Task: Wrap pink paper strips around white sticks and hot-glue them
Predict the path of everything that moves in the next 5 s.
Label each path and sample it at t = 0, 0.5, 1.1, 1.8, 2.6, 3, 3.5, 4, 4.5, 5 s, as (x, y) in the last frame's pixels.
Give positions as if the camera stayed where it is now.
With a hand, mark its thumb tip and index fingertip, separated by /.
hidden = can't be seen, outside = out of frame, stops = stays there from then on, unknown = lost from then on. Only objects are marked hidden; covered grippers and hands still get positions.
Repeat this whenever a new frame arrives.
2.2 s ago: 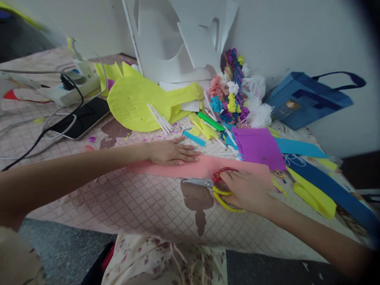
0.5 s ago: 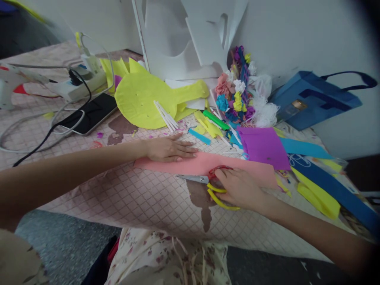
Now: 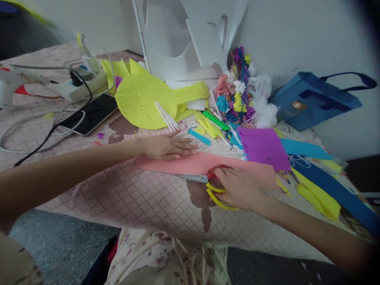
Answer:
red and yellow scissors: (210, 182) (206, 183) (202, 180) (199, 179) (196, 179) (192, 179) (193, 179) (195, 179) (190, 178) (191, 178)
left hand: (180, 159)/(195, 156) (178, 159)/(194, 155) (175, 160)/(191, 158) (171, 157)/(188, 153) (169, 157)/(185, 153) (169, 160)/(184, 157) (165, 159)/(181, 155) (162, 159)/(178, 154) (161, 157)/(177, 152) (158, 156)/(174, 151)
right hand: (213, 191)/(217, 179) (212, 189)/(214, 179) (206, 189)/(209, 178) (202, 187)/(207, 176) (198, 186)/(203, 176) (197, 186)/(199, 176) (194, 185)/(199, 175) (197, 185)/(201, 175) (192, 184)/(198, 175) (192, 185)/(196, 173)

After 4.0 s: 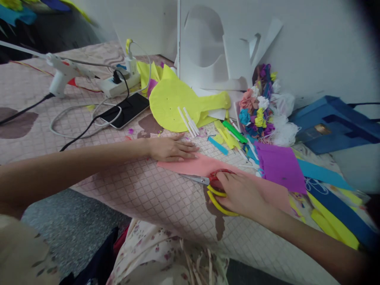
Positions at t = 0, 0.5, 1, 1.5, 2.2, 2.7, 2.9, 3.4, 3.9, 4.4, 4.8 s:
red and yellow scissors: (211, 185) (207, 184) (208, 184) (202, 181) (208, 185) (209, 189) (206, 189) (200, 188) (201, 188) (201, 189) (198, 187)
left hand: (183, 161)/(198, 159) (184, 159)/(198, 156) (181, 158)/(196, 156) (180, 159)/(195, 157) (168, 164)/(166, 166) (169, 170)/(173, 171) (172, 159)/(185, 159) (175, 163)/(193, 161) (178, 162)/(194, 162) stops
right hand: (213, 191)/(217, 183) (209, 190)/(214, 182) (208, 191)/(213, 180) (204, 188)/(209, 178) (210, 192)/(214, 182) (210, 196)/(215, 185) (208, 195)/(211, 184) (205, 197)/(207, 185) (204, 196)/(208, 184) (204, 196)/(209, 186) (201, 194)/(205, 183)

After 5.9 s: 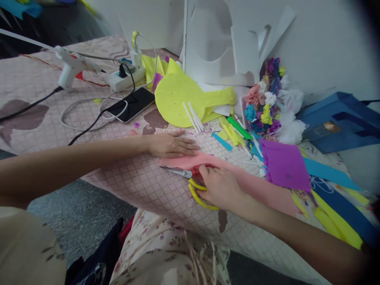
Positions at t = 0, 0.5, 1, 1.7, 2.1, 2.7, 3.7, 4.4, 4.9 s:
red and yellow scissors: (194, 178) (192, 177) (193, 188) (237, 149) (241, 149) stops
pink paper strip: (220, 163) (220, 163) (220, 163) (220, 163) (220, 163) (225, 176) (229, 199) (229, 188) (229, 186)
folded pink paper strip: hidden hidden hidden hidden hidden hidden (242, 174) outside outside
left hand: (183, 157)/(199, 156) (182, 157)/(198, 156) (183, 156)/(198, 156) (194, 156)/(198, 152) (199, 151)/(196, 152) (227, 166)/(228, 164) (233, 195)/(228, 197) (227, 178)/(220, 179) (230, 176)/(223, 177)
right hand: (196, 188)/(203, 177) (194, 185)/(201, 175) (198, 198)/(203, 188) (242, 153)/(244, 145) (246, 167)/(242, 165) (249, 169)/(245, 169) (252, 172)/(252, 173) outside outside

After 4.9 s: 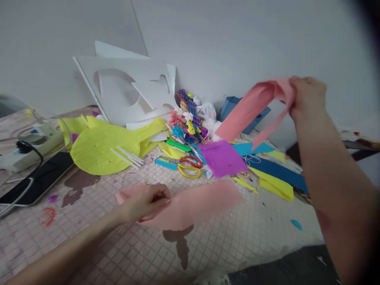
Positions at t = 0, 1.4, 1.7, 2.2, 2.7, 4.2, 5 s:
pink paper strip: (183, 207) (191, 187) stops
folded pink paper strip: (264, 95) (226, 134) stops
blue craft guitar with paper flowers: (188, 119) (189, 120) (193, 112) (192, 115) hidden (197, 103) (192, 103)
yellow guitar-shaped cutout: (111, 147) (111, 147) (111, 147) (111, 147) (111, 147) (132, 170) (130, 171)
white foam board with guitar-shaped hole: (128, 92) (128, 92) (128, 92) (128, 92) (118, 85) (127, 83) (134, 68)
white foam board offcuts: (144, 124) (144, 124) (144, 124) (144, 124) (148, 124) (141, 121) (142, 108)
left hand: (170, 201)/(168, 204) (176, 120)/(175, 123) (178, 119)/(177, 120) (176, 122)/(175, 125) (159, 137)/(158, 124) (143, 137)/(155, 134) (138, 119)/(153, 117)
right hand: (287, 81)/(290, 86) (192, 112)/(191, 114) (196, 105)/(196, 107) (192, 109)/(192, 108) unknown

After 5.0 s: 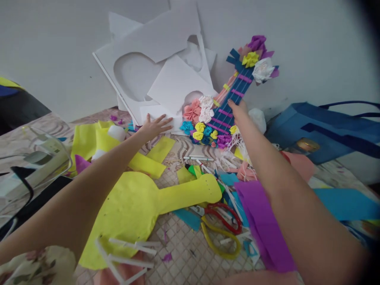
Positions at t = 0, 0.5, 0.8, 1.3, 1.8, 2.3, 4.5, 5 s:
yellow guitar-shaped cutout: (140, 210) (140, 210) (140, 210) (130, 214) (148, 185) (145, 185) (140, 219) (140, 219)
white foam board with guitar-shaped hole: (156, 63) (146, 76) stops
white foam board offcuts: (162, 117) (161, 125) stops
green utility knife: (194, 171) (194, 171) (194, 171) (201, 174) (205, 155) (213, 160) stops
left hand: (157, 130)/(175, 128) (155, 141)/(165, 135) (169, 169)/(173, 162) (177, 228)/(190, 200) (183, 210)/(197, 189) (186, 203)/(191, 186) outside (105, 272)/(114, 261)

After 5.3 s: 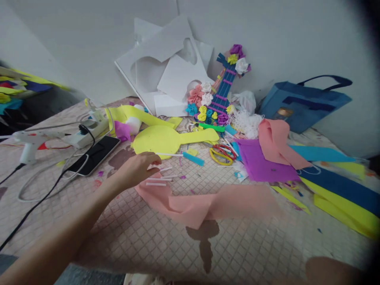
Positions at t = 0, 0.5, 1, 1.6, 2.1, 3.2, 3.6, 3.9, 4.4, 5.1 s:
pink paper strip: (199, 207) (199, 207) (198, 208) (199, 212) (198, 212) (189, 181) (192, 137) (196, 144) (192, 146) (191, 148)
bunch of white sticks: (157, 177) (164, 176) (164, 170) (164, 171) (177, 157) (176, 165) stops
left hand: (157, 168)/(159, 167) (162, 181)/(165, 175) (163, 172)/(166, 169) (159, 175)/(163, 170) (178, 160)/(180, 155) (149, 158)/(141, 161) (181, 108)/(183, 108) (200, 125)/(202, 108) (176, 153)/(175, 152) (194, 179)/(193, 181)

